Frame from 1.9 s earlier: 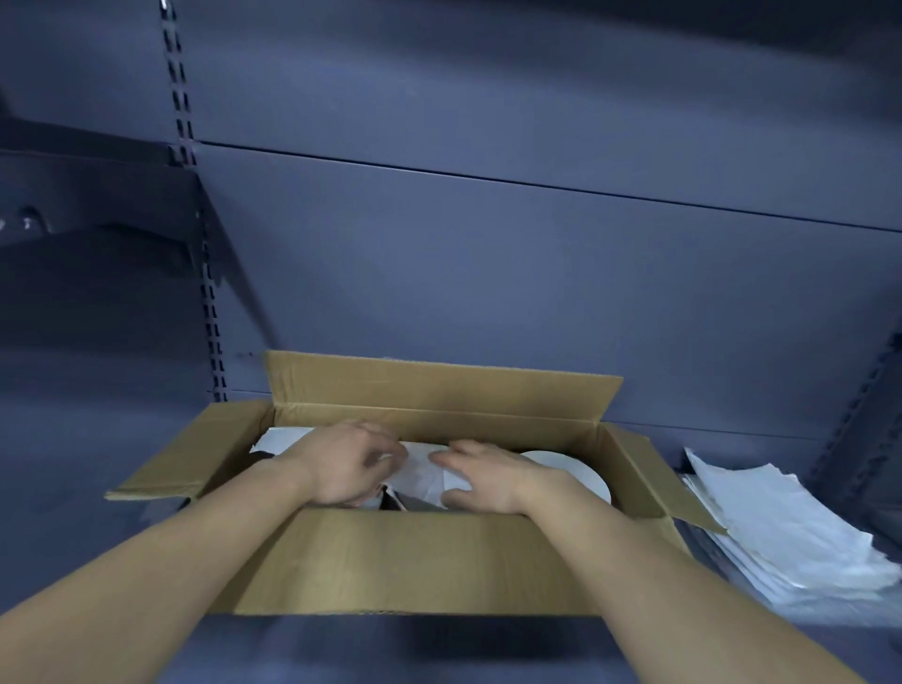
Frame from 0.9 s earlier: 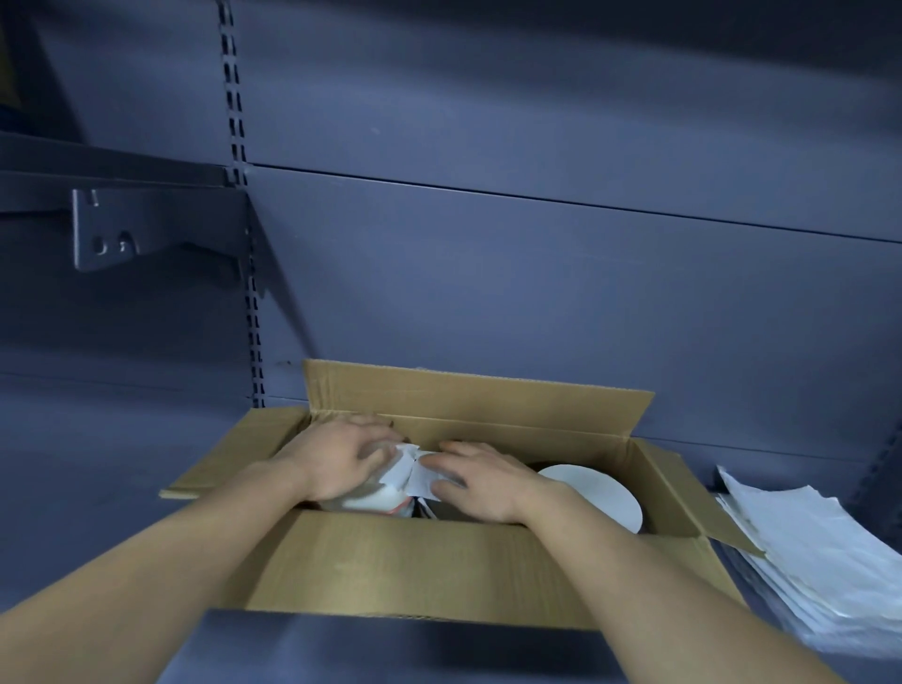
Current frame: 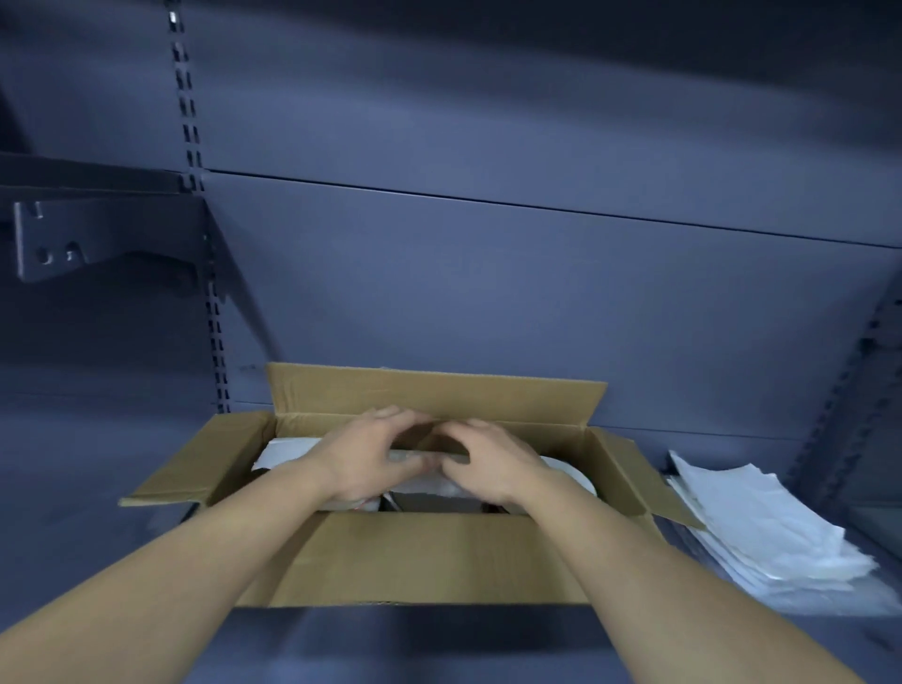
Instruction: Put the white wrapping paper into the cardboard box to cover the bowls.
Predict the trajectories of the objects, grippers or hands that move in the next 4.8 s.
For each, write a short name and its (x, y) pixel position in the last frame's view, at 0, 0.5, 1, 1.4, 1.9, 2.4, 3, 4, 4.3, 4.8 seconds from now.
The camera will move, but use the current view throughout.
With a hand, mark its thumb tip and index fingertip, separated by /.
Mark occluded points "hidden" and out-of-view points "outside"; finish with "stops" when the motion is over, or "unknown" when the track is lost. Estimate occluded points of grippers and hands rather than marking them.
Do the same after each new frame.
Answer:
white wrapping paper sheet: (761, 516) (761, 516) (761, 516) (756, 508) (753, 475) (593, 390) (525, 414) (557, 425) (560, 429) (545, 431)
left hand: (436, 454)/(437, 418) (593, 471)/(582, 435) (736, 508)/(704, 468) (716, 504)/(698, 466) (685, 495)/(667, 413) (518, 456)/(498, 338) (470, 441)/(494, 400) (488, 415)/(511, 404) (501, 414)/(524, 397) (490, 416)/(517, 419)
right hand: (436, 454)/(431, 427) (605, 459)/(597, 431) (764, 546)/(765, 518) (749, 553)/(743, 528) (819, 448)/(825, 484) (668, 383)/(657, 397) (578, 415)/(584, 402) (621, 429)/(596, 413) (623, 437)/(605, 420) (592, 441)/(589, 418)

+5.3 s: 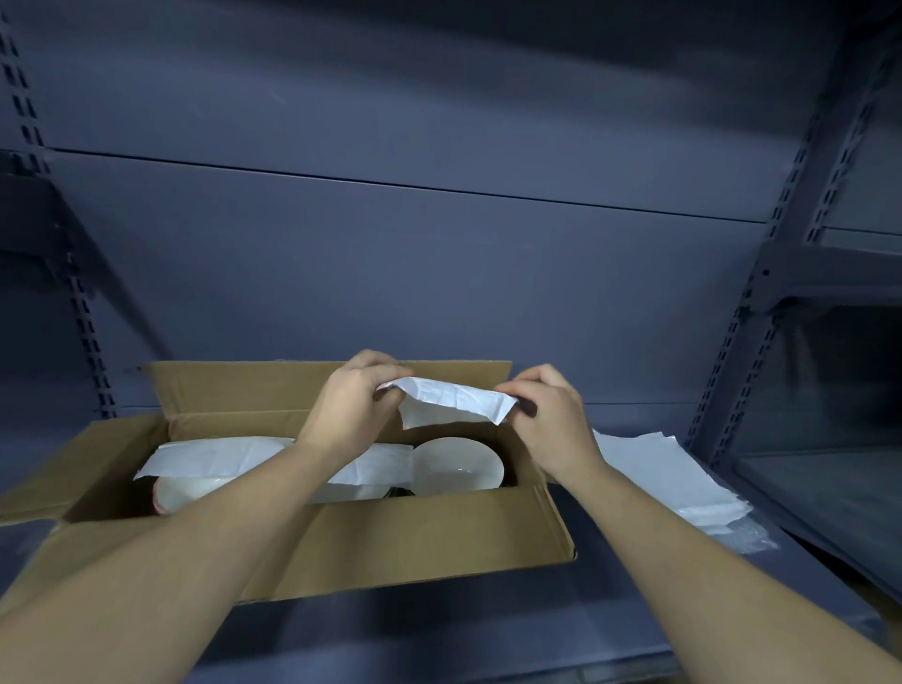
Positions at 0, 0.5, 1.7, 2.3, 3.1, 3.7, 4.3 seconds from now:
white wrapping paper sheet: (451, 401) (455, 403) (439, 438) (439, 464) (428, 463) (435, 459) (452, 453)
left hand: (389, 385)/(411, 372) (395, 389)/(421, 380) (406, 429)/(412, 437) (413, 467)/(435, 449) (403, 459)/(419, 444) (405, 450)/(417, 444) (265, 443)/(276, 437)
right hand: (505, 402)/(496, 390) (505, 408)/(496, 396) (492, 438)/(476, 451) (464, 458)/(450, 439) (446, 468)/(434, 439) (457, 440)/(447, 432) (372, 447)/(359, 434)

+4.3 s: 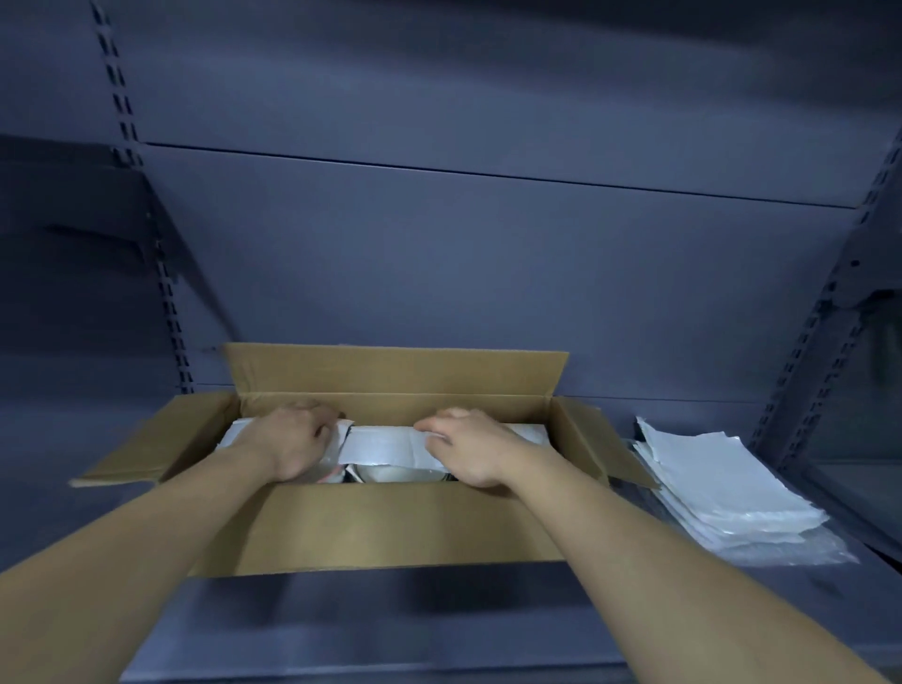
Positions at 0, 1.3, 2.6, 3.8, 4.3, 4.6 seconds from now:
left hand: (327, 423)/(335, 418) (320, 442)/(342, 431) (345, 438)/(361, 421) (722, 480)/(725, 447) (687, 495)/(703, 497) (694, 474)/(695, 483)
right hand: (430, 431)/(415, 418) (393, 456)/(379, 437) (395, 436)/(387, 420) (759, 512)/(742, 476) (747, 529)/(729, 497) (761, 517)/(744, 483)

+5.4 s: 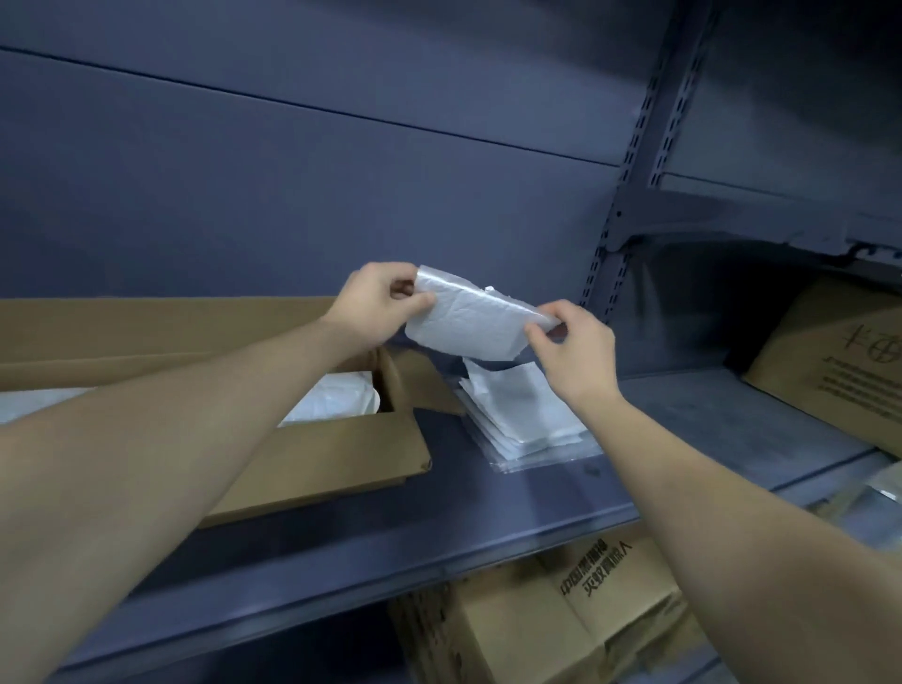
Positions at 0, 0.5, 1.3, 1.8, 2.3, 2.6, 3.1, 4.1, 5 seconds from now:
white wrapping paper sheet: (475, 319) (246, 296) (20, 371) (36, 416) (69, 426) (74, 418) (105, 427) (100, 424) (87, 430)
left hand: (429, 297)/(411, 307) (134, 255)/(145, 250) outside outside outside outside outside/(42, 416) outside/(6, 454) (169, 407)/(173, 347)
right hand: (533, 324)/(530, 321) (295, 308)/(287, 299) (68, 346)/(52, 349) (85, 439)/(113, 432) (85, 445)/(112, 452) (101, 441)/(116, 438) (58, 444)/(55, 409) (42, 455)/(48, 444) (202, 384)/(213, 343)

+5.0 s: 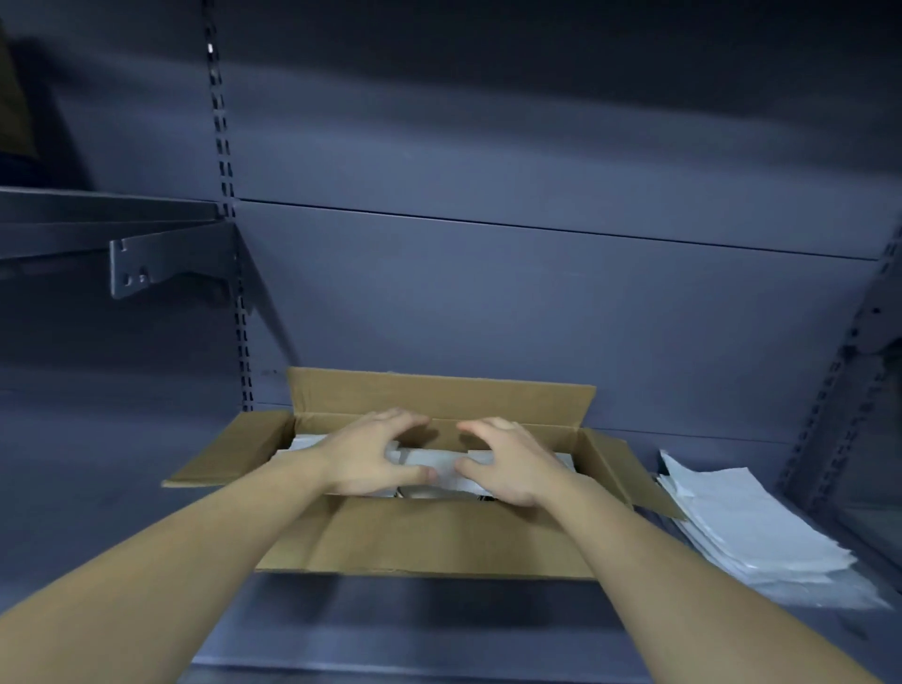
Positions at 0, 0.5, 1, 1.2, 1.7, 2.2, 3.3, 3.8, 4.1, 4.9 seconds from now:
white wrapping paper sheet: (750, 518) (750, 518) (750, 518) (750, 518) (739, 520) (734, 437) (452, 414) (456, 431) (446, 448) (435, 456)
left hand: (444, 472)/(431, 417) (630, 485)/(619, 447) (771, 544)/(755, 506) (738, 557)/(746, 546) (740, 516)/(731, 534) (706, 394)/(682, 411) (389, 416)/(391, 400) (395, 426)/(398, 406) (392, 462)/(390, 439) (396, 452)/(383, 427)
right hand: (455, 453)/(457, 417) (642, 460)/(641, 433) (782, 543)/(770, 521) (773, 571)/(759, 535) (798, 561)/(773, 529) (786, 481)/(813, 459) (499, 426)/(496, 431) (496, 452)/(492, 458) (495, 489)/(511, 491) (490, 495)/(500, 505)

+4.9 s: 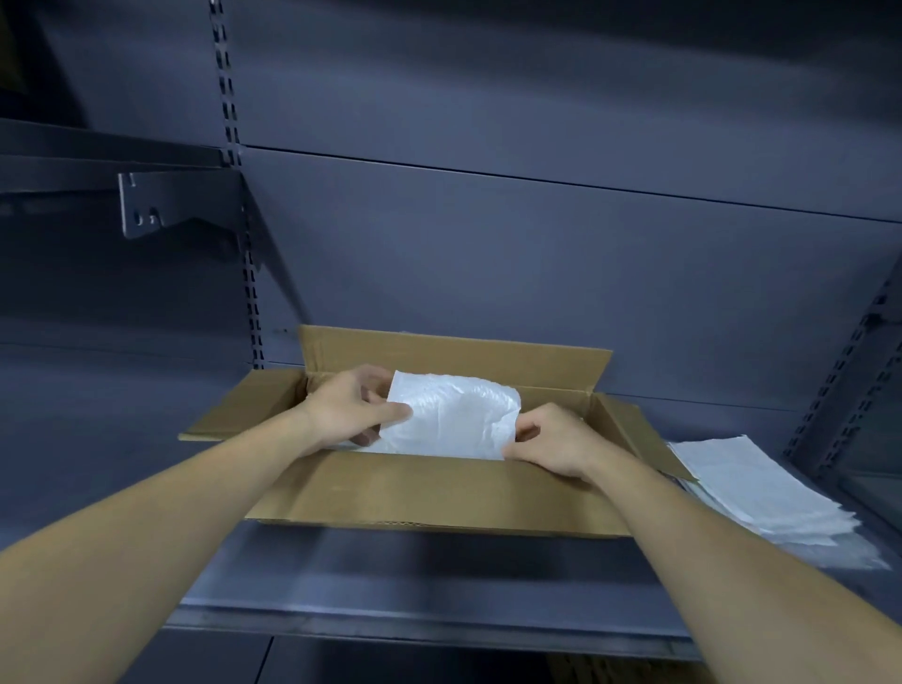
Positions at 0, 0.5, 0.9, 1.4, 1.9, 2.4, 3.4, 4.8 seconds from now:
white wrapping paper sheet: (448, 417) (466, 401) (454, 413) (456, 422) (459, 427) (452, 418) (429, 439) (402, 425)
left hand: (413, 411)/(399, 386) (413, 435)/(415, 383) (404, 446)/(405, 431) (415, 433)/(379, 451) (417, 433)/(376, 435) (413, 397)/(393, 410) (402, 435)/(416, 426) (552, 435)/(532, 404)
right hand: (505, 454)/(516, 464) (528, 426)/(512, 423) (507, 457)/(517, 465) (479, 456)/(489, 458) (499, 458)/(496, 448) (500, 414)/(496, 411) (447, 446)/(443, 433) (572, 423)/(564, 405)

